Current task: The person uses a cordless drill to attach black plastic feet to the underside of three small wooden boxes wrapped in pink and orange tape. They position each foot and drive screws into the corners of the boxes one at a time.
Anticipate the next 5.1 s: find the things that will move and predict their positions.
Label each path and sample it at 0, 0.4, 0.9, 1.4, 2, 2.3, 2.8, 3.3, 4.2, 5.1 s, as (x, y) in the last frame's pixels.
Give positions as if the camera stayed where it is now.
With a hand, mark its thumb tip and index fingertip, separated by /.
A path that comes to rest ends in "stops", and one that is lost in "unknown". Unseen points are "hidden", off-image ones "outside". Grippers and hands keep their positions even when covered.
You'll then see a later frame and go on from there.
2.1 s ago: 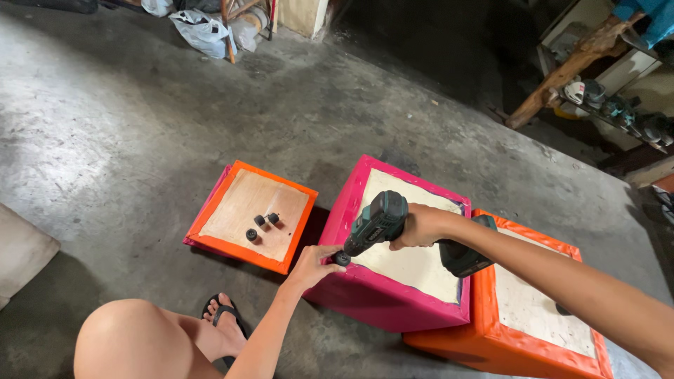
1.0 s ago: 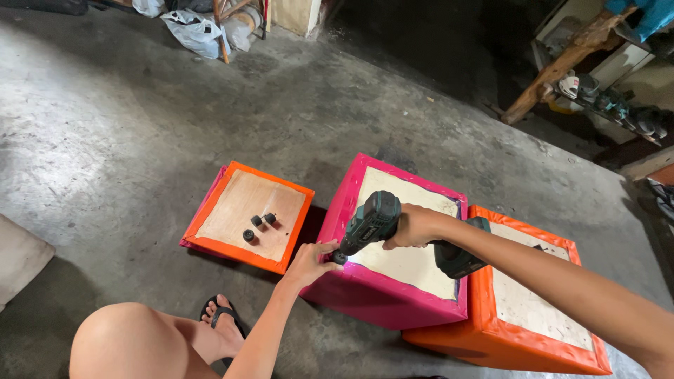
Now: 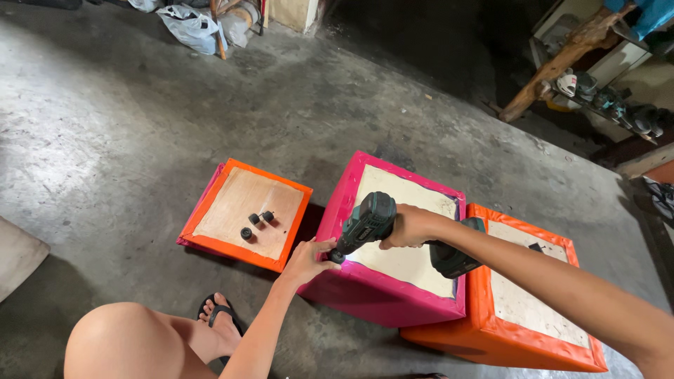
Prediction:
green cordless drill: (376, 221) (375, 227) (378, 225) (369, 228) (382, 228) (443, 228) (460, 220) (461, 214) (464, 200) (431, 146)
black plastic foot: (245, 233) (245, 233) (245, 233) (245, 233) (245, 233) (245, 233) (242, 235) (242, 233) (360, 161) (364, 156)
left hand: (337, 268)/(337, 244) (336, 269)/(337, 247) (340, 274)/(339, 248) (340, 274)/(335, 248) (336, 282)/(323, 232) (262, 249)/(250, 242) (246, 242)/(239, 235) (247, 242)/(239, 233) (360, 171)/(361, 155) (364, 170)/(365, 153)
right hand: (383, 248)/(384, 236) (382, 252)/(380, 234) (380, 253)/(384, 245) (380, 254)/(379, 235) (384, 258)/(384, 243) (421, 247)/(432, 246) (433, 233)/(436, 229) unknown

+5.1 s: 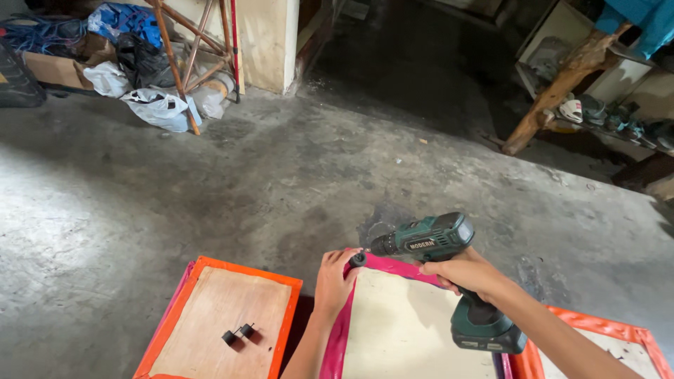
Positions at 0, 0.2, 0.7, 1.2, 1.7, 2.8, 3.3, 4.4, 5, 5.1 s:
green cordless drill: (438, 242) (431, 240) (421, 231) (417, 230) (414, 227) (385, 215) (386, 219) (385, 223) stops
right hand: (421, 271)/(420, 267) (416, 268)/(413, 266) (416, 261)/(411, 260) (416, 260)/(412, 258) (414, 258)/(412, 258) (400, 244)/(404, 240) (399, 249)/(406, 244) stops

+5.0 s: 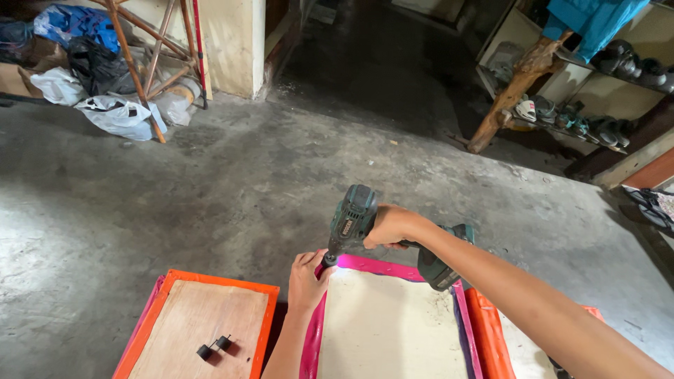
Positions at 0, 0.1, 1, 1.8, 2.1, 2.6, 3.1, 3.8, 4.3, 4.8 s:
green cordless drill: (356, 219) (355, 219) (353, 222) (361, 217) (393, 238) (301, 280) (286, 287) (419, 304) outside outside
black plastic foot: (329, 260) (329, 260) (327, 259) (333, 258) (340, 249) stops
black plastic foot: (204, 352) (204, 352) (204, 352) (204, 352) (204, 352) (204, 352) (209, 351) (302, 282) outside outside
left hand: (334, 269)/(326, 250) (334, 269)/(325, 250) (334, 266)/(326, 249) (335, 269)/(329, 251) (330, 272)/(315, 248) (223, 347)/(221, 342) (211, 359)/(209, 346) (312, 289)/(304, 269) outside outside
right hand: (371, 245)/(376, 241) (370, 245)/(376, 241) (367, 248)/(373, 244) (373, 246)/(381, 242) (387, 270)/(395, 265) (288, 318)/(303, 316) (273, 324)/(301, 326) (394, 328)/(388, 318) outside outside

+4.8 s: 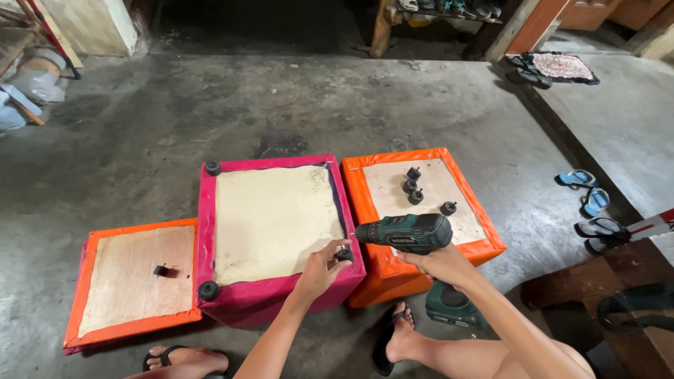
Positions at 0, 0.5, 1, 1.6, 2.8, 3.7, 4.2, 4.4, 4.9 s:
green cordless drill: (416, 236) (404, 236) (397, 236) (395, 238) (388, 201) (388, 204) (389, 204) (392, 207) (389, 210)
black plastic foot: (343, 255) (322, 246) (319, 247) (322, 250) (357, 252) stops
left hand: (350, 265)/(348, 239) (330, 252)/(331, 239) (327, 254)/(329, 242) (325, 261)/(326, 238) (357, 257)/(357, 240) (355, 261)/(354, 246) stops
right hand: (399, 256)/(410, 259) (391, 258)/(389, 258) (386, 261)/(383, 261) (388, 261)/(395, 264) (396, 229)/(403, 225) (395, 234)/(401, 230) (397, 235)/(404, 231) (400, 238)/(410, 236) (401, 239)/(413, 236)

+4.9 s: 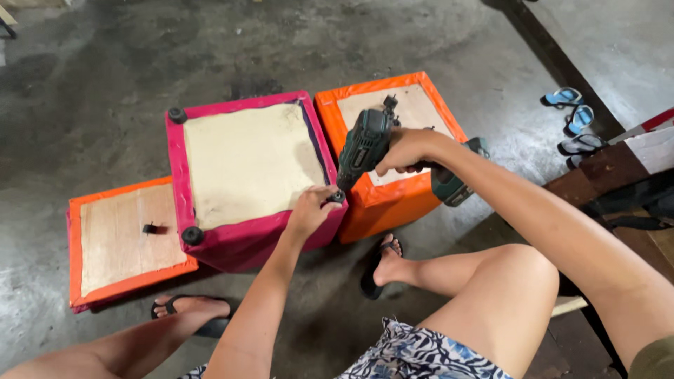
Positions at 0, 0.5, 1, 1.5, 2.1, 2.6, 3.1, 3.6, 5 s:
green cordless drill: (368, 145) (363, 150) (360, 151) (361, 151) (366, 155) (361, 145) (350, 145) (349, 155) (363, 168)
black plastic foot: (336, 196) (336, 199) (338, 199) (337, 200) (339, 204) (334, 198) (332, 199) (337, 204) (343, 209)
left hand: (338, 205)/(337, 191) (342, 210)/(337, 189) (344, 211)/(336, 190) (343, 212)/(335, 191) (344, 215)/(335, 197) (338, 208)/(331, 189) (337, 210)/(327, 192) (343, 215)/(336, 196) (354, 218)/(338, 201)
right hand: (381, 174)/(392, 170) (379, 176)/(392, 170) (380, 177)/(390, 170) (378, 174)/(389, 167) (381, 178)/(390, 174) (381, 172)/(391, 166) (376, 170)/(387, 163) (373, 176)/(379, 165) (387, 185)/(377, 165)

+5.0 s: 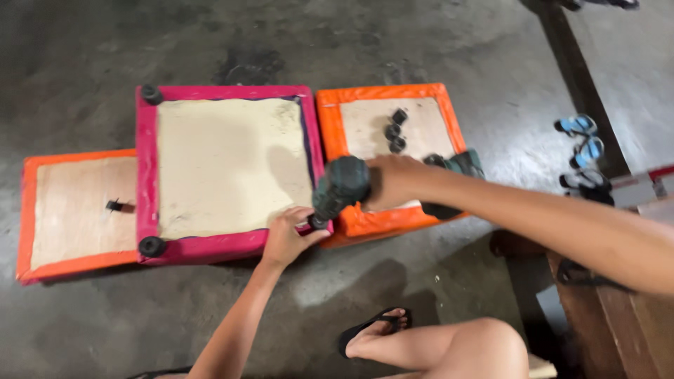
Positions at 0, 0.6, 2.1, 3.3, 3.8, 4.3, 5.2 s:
green cordless drill: (344, 184) (380, 190) (379, 197) (389, 204) (380, 207) (381, 203) (376, 212)
left hand: (327, 233)/(314, 210) (327, 235)/(323, 219) (333, 235)/(330, 216) (332, 236)/(325, 206) stops
right hand: (367, 209)/(361, 183) (386, 212)/(379, 195) (391, 219)/(392, 198) (399, 227)/(402, 193) (391, 227)/(393, 204) (392, 226)/(398, 205) (392, 226)/(388, 214)

